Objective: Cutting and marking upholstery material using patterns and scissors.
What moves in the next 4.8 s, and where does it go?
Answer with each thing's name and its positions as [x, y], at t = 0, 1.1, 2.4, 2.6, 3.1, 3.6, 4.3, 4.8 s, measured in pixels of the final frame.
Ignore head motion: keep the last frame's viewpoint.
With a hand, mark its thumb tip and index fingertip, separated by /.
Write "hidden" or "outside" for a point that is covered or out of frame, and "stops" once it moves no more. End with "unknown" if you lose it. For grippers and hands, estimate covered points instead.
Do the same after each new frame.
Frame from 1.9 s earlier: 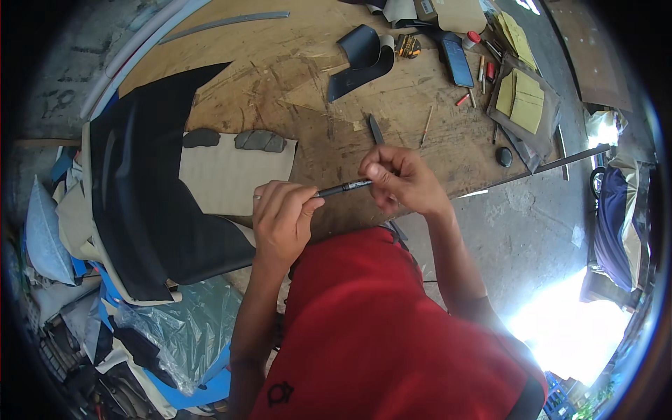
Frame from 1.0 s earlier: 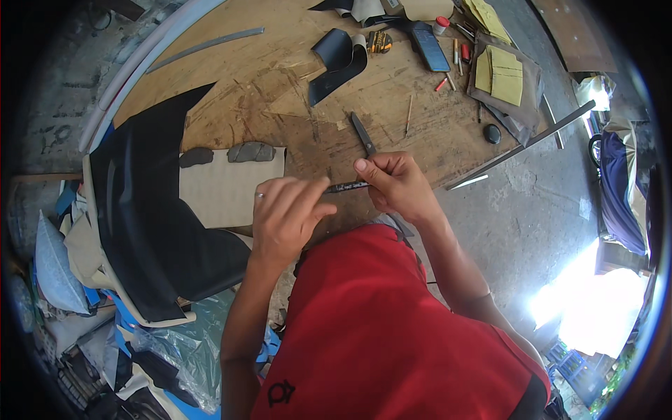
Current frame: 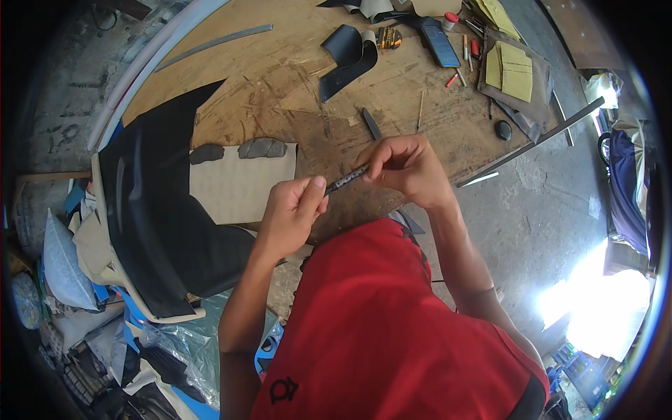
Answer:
black patterned pen barrel: [352, 176] [358, 181] [363, 162] [358, 169] [350, 188] [347, 167] [357, 157] [368, 147]
thin pale pen refill: hidden hidden hidden hidden hidden hidden [301, 171] [320, 154]
left hand: [321, 186]/[319, 212] [326, 182]/[320, 215] [311, 195]/[307, 178] [310, 195]/[307, 180] [304, 203]/[302, 213] [290, 179]/[292, 188] [283, 172]/[287, 181] [308, 168]/[303, 144]
right hand: [359, 171]/[364, 170] [365, 171]/[374, 170] [379, 144]/[380, 148] [378, 146]/[378, 155] [363, 169]/[364, 182] [356, 180]/[358, 161] [360, 172]/[359, 159] [379, 154]/[376, 144]

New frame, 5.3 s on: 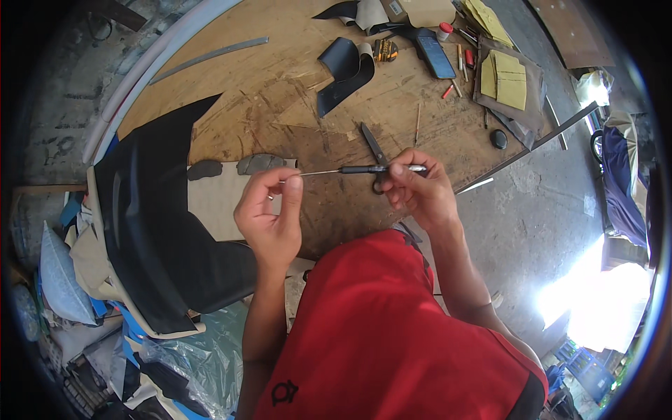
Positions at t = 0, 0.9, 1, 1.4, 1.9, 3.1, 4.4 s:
black patterned pen barrel: [380, 168] [458, 140] [459, 139] [459, 139] [459, 139] [443, 148] [468, 128]
thin pale pen refill: [318, 172] [363, 172] [367, 178] [399, 190] [464, 153] [472, 153] hidden
left hand: [301, 183]/[299, 174] [310, 176]/[309, 168] [323, 180]/[322, 173] [378, 189]/[380, 183] [434, 135]/[434, 131] [411, 136]/[412, 135] [255, 254]/[252, 250]
right hand: [393, 169]/[391, 167] [456, 148]/[459, 140] [425, 166]/[427, 159] [402, 208]/[400, 198] [463, 164]/[465, 160] [438, 163]/[438, 161] [462, 137]/[464, 134]

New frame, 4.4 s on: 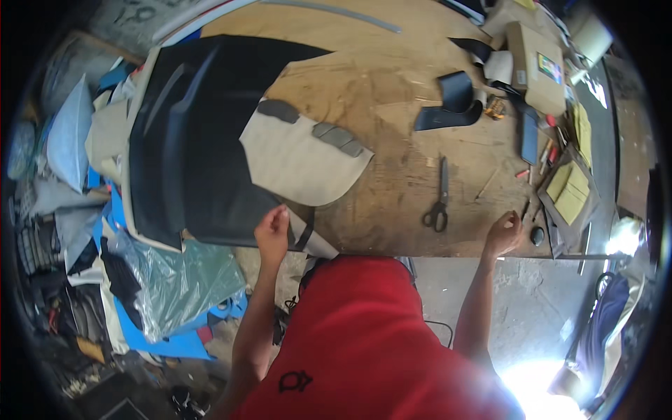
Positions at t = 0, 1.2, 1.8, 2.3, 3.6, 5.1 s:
black-handled scissors: [443, 195] [400, 201] [233, 177] [234, 172] [237, 151] [247, 139]
large black vinyl sheet: [200, 142] [191, 143] [205, 121] [210, 103] stops
left hand: [286, 215]/[285, 208] [218, 200]/[222, 201] [194, 174]/[197, 169] [232, 127]/[238, 111] [229, 120]/[235, 108] [259, 96]/[271, 79]
right hand: [513, 217]/[516, 215] [396, 222]/[403, 203] [226, 198]/[238, 183] [222, 189]/[240, 177] [225, 167]/[244, 155] [228, 157]/[247, 147]

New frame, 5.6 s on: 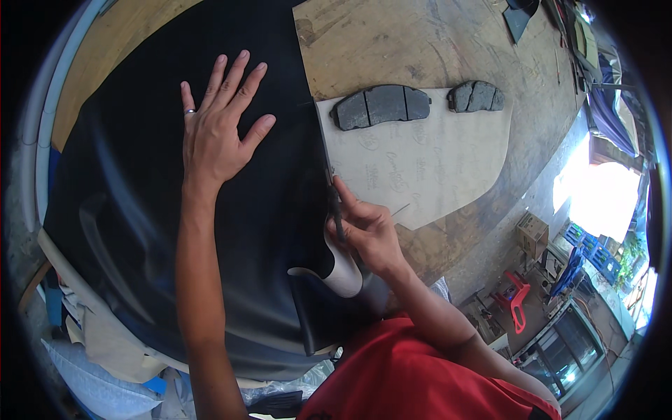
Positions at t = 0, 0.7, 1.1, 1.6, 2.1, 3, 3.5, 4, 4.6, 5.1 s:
thin orange pen refill: [558, 66] [558, 66] [558, 66] [558, 66] [558, 66] [558, 66] [558, 66] [558, 66] [558, 66] [545, 54]
black-handled scissors: [331, 183] [494, 184] [533, 108] [529, 97] [526, 99] [516, 125] [516, 124] [541, 103] stops
dark gray brake pad: [381, 107] [381, 107] [388, 106] [397, 16] stops
worn gray brake pad: [476, 98] [476, 98] [476, 98] [476, 98] [476, 98] [476, 98] [476, 98] [484, 98] [478, 29] [475, 28]
rounded vinyl panel, black with beige backing: [416, 157] [416, 157] [416, 157] [416, 157] [416, 157] [416, 157] [416, 157] [416, 157] [416, 157] [429, 139]
right hand: [330, 227]/[332, 183] [489, 221]/[494, 196] [535, 138]/[532, 121] [480, 116]/[475, 85] [535, 125]/[537, 118] [528, 149]/[514, 128] [526, 151]/[513, 130] [540, 133]/[535, 111] [551, 105]/[548, 101] [540, 66]/[539, 70]

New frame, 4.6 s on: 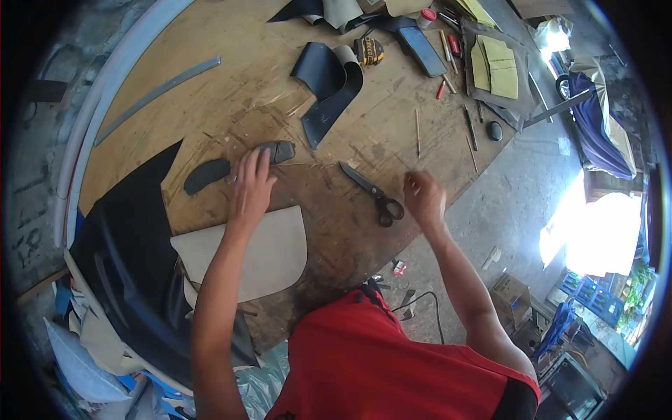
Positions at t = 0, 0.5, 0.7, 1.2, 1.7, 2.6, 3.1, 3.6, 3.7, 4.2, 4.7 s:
thin orange pen refill: [417, 132] [412, 119] [401, 127] [370, 150] [334, 178] [266, 204] [266, 200] [257, 200] [249, 181] [253, 198] [254, 193]
rounded vinyl panel, black with beige backing: [257, 255] [240, 249] [265, 231] [310, 250] [294, 252] stops
left hand: [272, 178]/[269, 152] [254, 283]/[253, 270] [255, 252]/[252, 254] [270, 238]/[269, 242] [296, 278]/[263, 256] unknown
right hand: [408, 184]/[406, 179] [414, 135]/[420, 138] [426, 128]/[434, 132] [346, 226]/[343, 189] [326, 191]/[331, 190] [262, 210]/[260, 207] [264, 208]/[262, 205] [255, 203]/[252, 202] [257, 204]/[255, 204] [253, 208]/[251, 207] [253, 202]/[253, 203]

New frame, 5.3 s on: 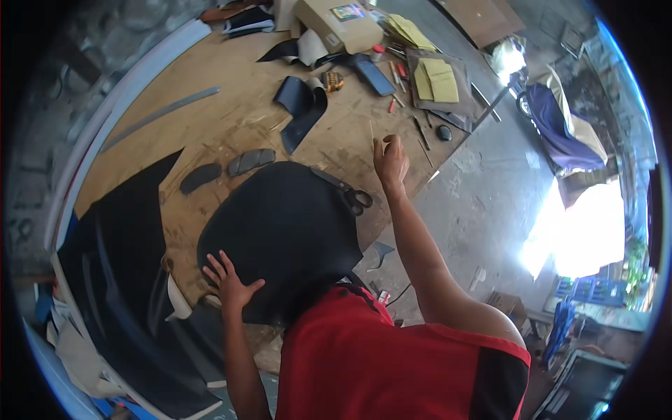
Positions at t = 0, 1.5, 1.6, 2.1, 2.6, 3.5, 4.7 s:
rounded vinyl panel, black with beige backing: [281, 239] [285, 223] [290, 214] [288, 174] stops
large black vinyl sheet: hidden [141, 344] [144, 357] [154, 328] [168, 301] [176, 288] [166, 253]
left hand: [262, 284]/[221, 252] [230, 341]/[227, 342] [250, 341]/[255, 345] [181, 388]/[175, 385] [204, 385]/[188, 384] [197, 346]/[177, 341] [156, 156]/[143, 145]
right hand: [376, 144]/[383, 149] [300, 277]/[285, 260] [302, 273]/[290, 256] [276, 297]/[284, 294] [310, 229]/[313, 221] [343, 204]/[349, 197] [388, 169]/[395, 165]

